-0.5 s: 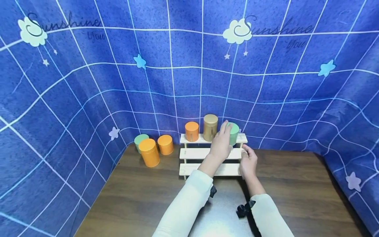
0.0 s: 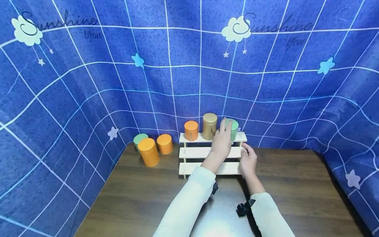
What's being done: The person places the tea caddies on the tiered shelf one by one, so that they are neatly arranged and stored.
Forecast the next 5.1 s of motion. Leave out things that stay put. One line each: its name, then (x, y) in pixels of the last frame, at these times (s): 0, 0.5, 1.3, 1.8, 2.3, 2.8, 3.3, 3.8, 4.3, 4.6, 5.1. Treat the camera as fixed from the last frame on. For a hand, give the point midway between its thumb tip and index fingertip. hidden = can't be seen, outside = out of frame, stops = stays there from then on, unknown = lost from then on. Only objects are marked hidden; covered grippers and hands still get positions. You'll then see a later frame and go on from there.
left hand: (227, 131) (228, 130) (228, 130) (231, 133) (232, 144) (221, 144) (211, 142) (186, 134) (160, 133) (149, 136) (142, 145)

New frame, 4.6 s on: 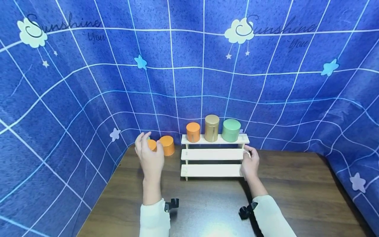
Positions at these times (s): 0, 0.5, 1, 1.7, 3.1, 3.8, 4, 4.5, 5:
tall orange tea caddy: (151, 149) (151, 149) (152, 153) (154, 151) (170, 145) (184, 147) (186, 147) (190, 148) (192, 147)
left hand: (151, 137) (144, 147) (147, 149) (148, 144) (165, 138) (180, 140) (182, 140) (187, 142) (188, 141)

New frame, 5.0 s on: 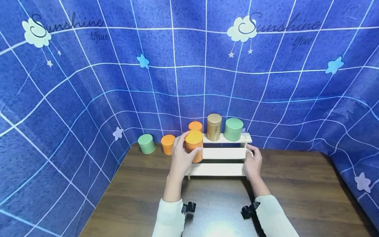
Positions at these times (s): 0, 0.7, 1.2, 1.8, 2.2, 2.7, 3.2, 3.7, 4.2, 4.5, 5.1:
left hand: (190, 140) (191, 141) (191, 141) (192, 141) (192, 142) (192, 142) (189, 139) (174, 136) (169, 143) stops

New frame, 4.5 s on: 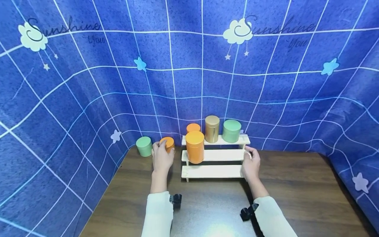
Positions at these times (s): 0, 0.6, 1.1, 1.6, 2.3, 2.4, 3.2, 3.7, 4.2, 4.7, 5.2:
short orange tea caddy: (168, 145) (170, 146) (171, 150) (170, 151) (164, 149) (163, 148) (165, 146) (170, 149) (185, 154) (202, 157) (215, 161)
left hand: (166, 145) (167, 147) (167, 148) (165, 147) (160, 143) (160, 143) (160, 140) (167, 142) (183, 147) (199, 153) (213, 157)

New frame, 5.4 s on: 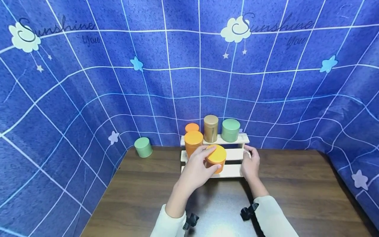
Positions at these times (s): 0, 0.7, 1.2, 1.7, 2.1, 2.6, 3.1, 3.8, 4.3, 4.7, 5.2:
short orange tea caddy: (216, 159) (217, 157) (218, 155) (217, 153) (216, 151) stops
left hand: (214, 156) (217, 156) (217, 154) (218, 152) (215, 151) (216, 151) (213, 151) (213, 150) (224, 158) (212, 152) (184, 142)

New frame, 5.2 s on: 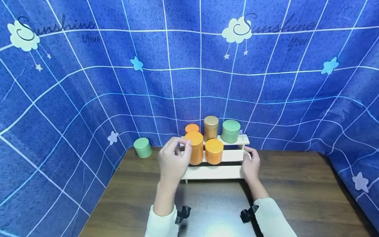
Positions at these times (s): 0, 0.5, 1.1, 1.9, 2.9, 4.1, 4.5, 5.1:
small green tea caddy: (143, 147) (143, 147) (143, 147) (143, 147) (142, 148) (143, 145) (141, 143) (148, 142)
left hand: (184, 143) (162, 140) (143, 144) (143, 151) (142, 148) (137, 140) (135, 138) (136, 134)

